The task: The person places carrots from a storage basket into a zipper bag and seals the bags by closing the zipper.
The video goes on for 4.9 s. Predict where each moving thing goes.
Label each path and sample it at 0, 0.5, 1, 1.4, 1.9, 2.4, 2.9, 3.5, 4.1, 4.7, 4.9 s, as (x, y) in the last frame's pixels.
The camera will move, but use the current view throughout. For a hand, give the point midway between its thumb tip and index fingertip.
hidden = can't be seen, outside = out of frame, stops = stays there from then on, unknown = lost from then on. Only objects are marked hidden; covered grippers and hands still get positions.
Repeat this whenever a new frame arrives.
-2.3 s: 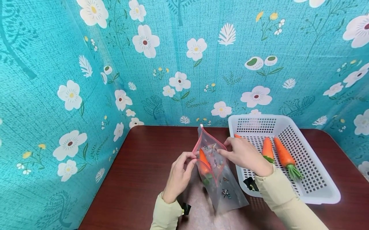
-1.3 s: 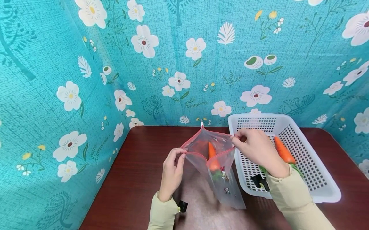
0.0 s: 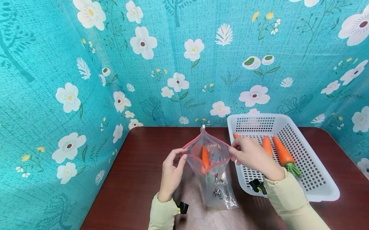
orange carrot with green leaves: (237, 136) (237, 136) (237, 136) (237, 136) (237, 136) (237, 136) (237, 136) (237, 136) (242, 144) stops
left hand: (190, 153) (193, 157) stops
right hand: (233, 151) (235, 154) (236, 155) (245, 148) (249, 132) (248, 130) (245, 130) (245, 135) (248, 143) (249, 147) (249, 147)

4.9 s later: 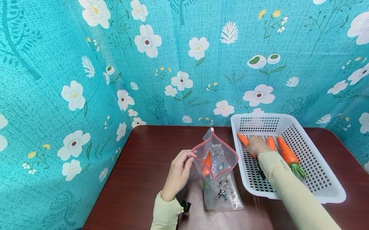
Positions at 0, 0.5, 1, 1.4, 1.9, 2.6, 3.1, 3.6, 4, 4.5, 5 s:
orange carrot with green leaves: (246, 142) (246, 143) (248, 145) (249, 146) (250, 144) (253, 144) (256, 141) (259, 141) (261, 142) (258, 140) (259, 137)
right hand: (253, 147) (253, 148) (254, 150) (253, 149) (252, 147) (252, 140) (253, 139) (255, 137) (255, 138) (252, 133) (251, 130)

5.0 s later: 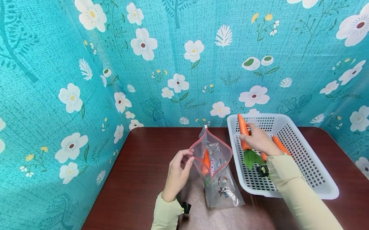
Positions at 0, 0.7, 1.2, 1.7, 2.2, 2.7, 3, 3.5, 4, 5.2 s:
orange carrot with green leaves: (244, 134) (242, 129) (241, 126) (241, 125) (237, 123) (229, 124) (226, 124) (222, 124) (221, 122) (215, 135)
right hand: (246, 129) (245, 125) (243, 122) (243, 120) (240, 118) (232, 117) (229, 118) (225, 120) (225, 118) (219, 132)

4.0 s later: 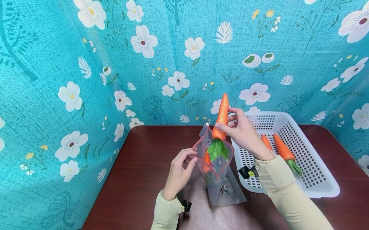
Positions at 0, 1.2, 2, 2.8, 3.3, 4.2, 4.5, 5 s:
clear zipper bag with red seal: (219, 171) (219, 171) (218, 168) (207, 163) (207, 163) (207, 162) stops
orange carrot with green leaves: (207, 163) (207, 163) hidden hidden hidden (198, 159) (205, 154) hidden
orange carrot with green leaves: (221, 120) (215, 133) (205, 155) (195, 160) (197, 164) (214, 154) (219, 157) (208, 151)
left hand: (201, 157) (201, 157) (200, 156) (189, 152) (191, 153) (187, 152) stops
right hand: (225, 116) (219, 130) (226, 143) (225, 139) (224, 141) (225, 133) (228, 127) (228, 133)

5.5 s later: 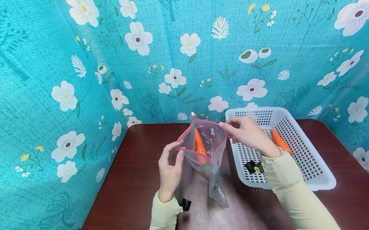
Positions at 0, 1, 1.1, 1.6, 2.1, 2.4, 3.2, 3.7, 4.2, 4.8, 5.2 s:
clear zipper bag with red seal: (206, 158) (212, 160) stops
left hand: (185, 148) (197, 152) stops
right hand: (225, 131) (233, 138) (233, 139) (234, 139) (240, 133) (245, 126) (264, 130) (267, 138) (268, 139) (269, 142) (268, 144)

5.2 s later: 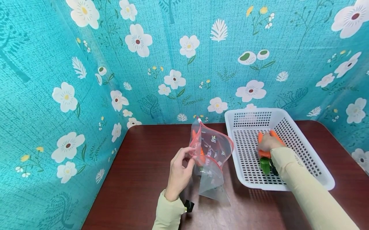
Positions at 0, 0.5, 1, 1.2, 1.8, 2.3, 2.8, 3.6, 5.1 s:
orange carrot with green leaves: (263, 146) (262, 146) (263, 145) (263, 145) (259, 142) (256, 138) (251, 136) (243, 128) (240, 117)
left hand: (198, 154) (198, 154) (198, 154) (198, 154) (201, 154) (199, 153) (198, 152) (197, 152) (190, 150)
right hand: (267, 145) (267, 145) (268, 143) (267, 143) (262, 141) (258, 136) (253, 130) (245, 123) (243, 113)

